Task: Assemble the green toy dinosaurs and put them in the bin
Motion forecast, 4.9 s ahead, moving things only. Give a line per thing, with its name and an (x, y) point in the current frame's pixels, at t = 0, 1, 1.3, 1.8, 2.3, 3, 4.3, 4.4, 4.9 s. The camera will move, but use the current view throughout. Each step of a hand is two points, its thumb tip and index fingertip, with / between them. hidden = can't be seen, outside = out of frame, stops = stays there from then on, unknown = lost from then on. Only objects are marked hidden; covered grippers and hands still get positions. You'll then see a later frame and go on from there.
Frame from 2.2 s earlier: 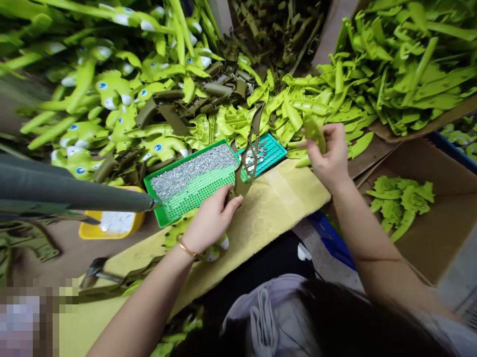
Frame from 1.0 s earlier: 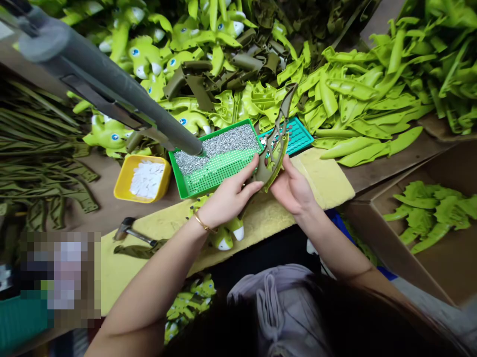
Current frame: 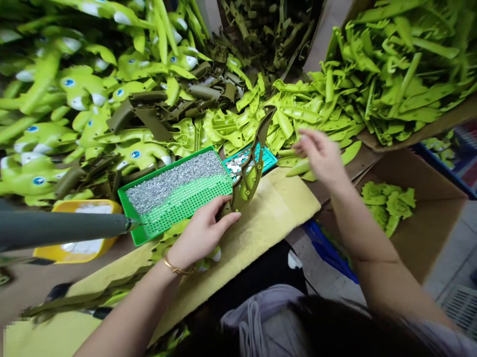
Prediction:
green dinosaur toy bow with olive limbs: (186, 243) (174, 266) (174, 266) (173, 268) (178, 260) (217, 276) (215, 272) (202, 273) (167, 272)
green curved limb cover half: hidden (249, 209) (248, 213) (242, 222) (254, 212) (262, 223) (265, 207) (259, 208) (244, 239)
gray electric screwdriver: (56, 228) (56, 228) (56, 228) (56, 228) (56, 228) (56, 228) (56, 228) (56, 228) (33, 176)
left hand: (240, 212)/(235, 201) (245, 224)/(233, 233) (242, 221)/(239, 230) (244, 234)/(242, 227) (248, 239)/(241, 221) (278, 215)/(262, 215) (270, 220)/(250, 220) (262, 238)/(246, 223) (226, 259)/(223, 239)
right hand: (301, 142)/(295, 139) (247, 223)/(247, 194) (247, 226)/(239, 208) (247, 231)/(238, 215) (243, 232)/(240, 221) (279, 193)/(283, 207) (256, 219)/(262, 232) (256, 224)/(264, 237) (63, 218)/(73, 173)

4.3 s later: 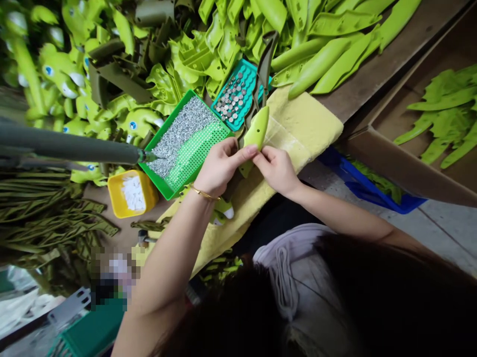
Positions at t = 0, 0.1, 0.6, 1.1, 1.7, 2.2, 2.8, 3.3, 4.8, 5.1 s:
green dinosaur toy bow with olive limbs: (214, 206) (205, 209) (189, 214) (183, 217) (184, 218) (181, 217) (182, 217) stops
green curved limb cover half: (255, 137) (249, 141) (247, 180) (229, 176) (226, 177) (230, 171) (231, 172) (227, 172) (227, 174) (230, 174)
gray electric screwdriver: (63, 145) (63, 145) outside (90, 56) (85, 78) (171, 132) (130, 118) (142, 41) (102, 71) (83, 71)
left hand: (261, 149)/(244, 158) (260, 172)/(244, 163) (233, 199)/(229, 183) (220, 198)/(218, 183) (220, 198)/(214, 183) (221, 196)/(215, 183) (221, 195)/(215, 183) (219, 196)/(214, 183) (220, 196)/(215, 186) (221, 197)/(215, 188)
right hand: (245, 151)/(262, 168) (246, 156)/(265, 172) (41, 168)/(36, 131) (112, 120)/(133, 110) (119, 124)/(130, 112) (189, 149)/(180, 111) (155, 139)/(150, 102) (160, 99)/(169, 90) (128, 116)/(147, 97) (114, 115)/(111, 78)

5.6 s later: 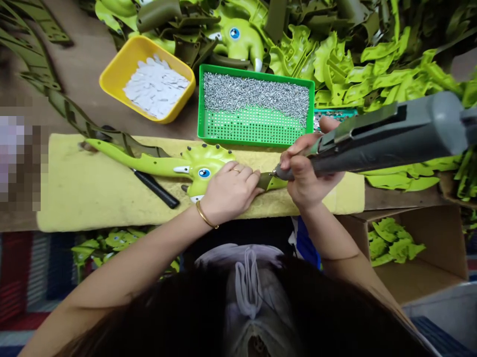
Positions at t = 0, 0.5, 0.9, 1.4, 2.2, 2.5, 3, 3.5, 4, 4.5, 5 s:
green dinosaur toy bow with olive limbs: (206, 172) (223, 165) (225, 169) (229, 166) (232, 168) (233, 169) (232, 169) (231, 168) (233, 167) (236, 166) (231, 166)
green curved limb cover half: (277, 182) (295, 177) (293, 177) (296, 180) (289, 181) (288, 181) (290, 179) hidden hidden hidden hidden
gray electric screwdriver: (376, 139) (424, 29) (384, 56) (392, 107) (372, 120) (355, 68) (375, 72) (318, 103) (360, 5) (377, 20) (230, 220)
left hand: (262, 187)/(257, 175) (271, 185)/(272, 169) (218, 188)/(205, 176) (226, 185)/(212, 179) (228, 185)/(215, 180) (228, 184)/(215, 180) (228, 184)/(215, 180) (226, 184)/(215, 180) (228, 182)/(217, 179) (230, 190)/(218, 181) (232, 198)/(219, 181)
right hand: (290, 163)/(320, 126) (343, 59)/(359, 53) (315, 75)/(314, 78) (348, 106)/(381, 70) (300, 128)/(317, 95) (289, 88)/(295, 79) (314, 90)/(336, 54) (239, 148)/(258, 108) (285, 50)/(316, 15) (285, 44)/(321, 8) (197, 231)/(203, 160)

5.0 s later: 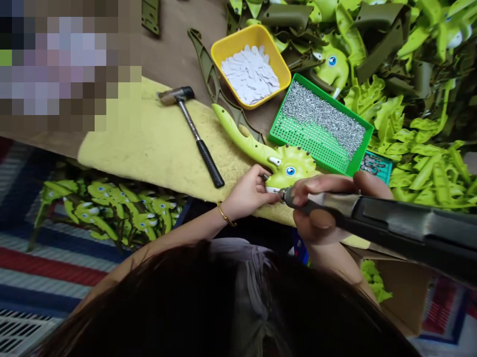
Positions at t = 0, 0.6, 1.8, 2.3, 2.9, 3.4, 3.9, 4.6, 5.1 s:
green dinosaur toy bow with olive limbs: (291, 171) (290, 176) (288, 177) (278, 177) (294, 178) (290, 187) (288, 188) (302, 189) (290, 197)
green curved limb cover half: hidden hidden (360, 205) (343, 203) (352, 207) (360, 211) (357, 211) (373, 210) (357, 217)
gray electric screwdriver: (399, 226) (439, 121) (423, 155) (379, 183) (401, 98) (413, 142) (403, 144) (405, 98) (390, 96)
left hand: (282, 199)/(270, 178) (281, 201)/(272, 184) (283, 200)/(274, 183) (280, 199)/(272, 187) (257, 159)/(241, 148) (270, 163)/(253, 156) (269, 166)/(254, 159) (255, 149)/(243, 143) (260, 161)/(245, 155)
right hand: (311, 221)/(350, 170) (400, 110)/(433, 96) (378, 153)/(433, 105) (285, 171)/(334, 139) (345, 90)/(358, 75) (350, 136)/(397, 88) (334, 126)/(385, 73) (354, 92)/(359, 76) (274, 99)/(305, 45)

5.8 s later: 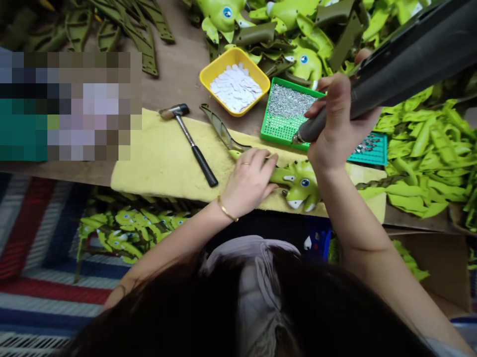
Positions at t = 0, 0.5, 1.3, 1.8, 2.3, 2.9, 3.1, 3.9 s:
green dinosaur toy bow with olive limbs: (303, 183) (295, 198) (113, 188) (109, 173) (148, 134) (155, 140) (159, 148) (157, 228)
gray electric screwdriver: (395, 69) (462, 91) (331, 61) stops
hammer with black handle: (192, 145) (192, 145) (192, 145) (192, 145) (192, 145) (192, 145) (192, 145) (204, 158)
small white plastic horn: hidden hidden hidden (232, 76) (172, 146) (168, 159) (161, 163) hidden
left hand: (272, 184)/(274, 156) (277, 204)/(274, 182) (108, 220)/(107, 206) (107, 203)/(126, 205) (149, 174)/(177, 183) (156, 180)/(179, 187) (165, 186)/(186, 194) (160, 250)/(142, 248)
right hand: (339, 81)/(336, 55) (389, 98)/(407, 82) (233, 86)/(239, 81) (235, 78)/(234, 79) (182, 158)/(175, 153) (174, 165)/(170, 167) (161, 164)/(173, 155) (233, 200)/(219, 178)

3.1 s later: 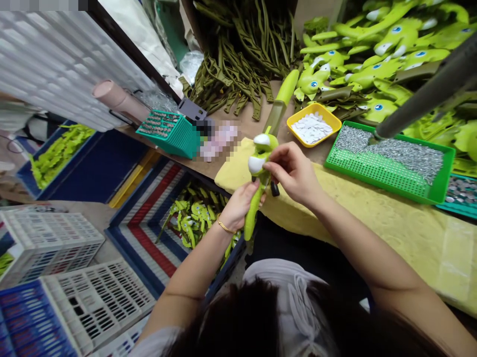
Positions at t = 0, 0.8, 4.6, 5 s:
green dinosaur toy bow with olive limbs: (262, 157) (229, 214) hidden hidden
hammer with black handle: (274, 185) (280, 173) hidden (281, 175)
hollow green dinosaur head shell half: hidden hidden outside (416, 233)
left hand: (260, 179)/(262, 191) (227, 231)/(216, 225) (409, 234)/(433, 229) (404, 208)/(388, 197)
right hand: (267, 163)/(272, 161) (295, 205)/(287, 186) outside (465, 205)/(460, 198)

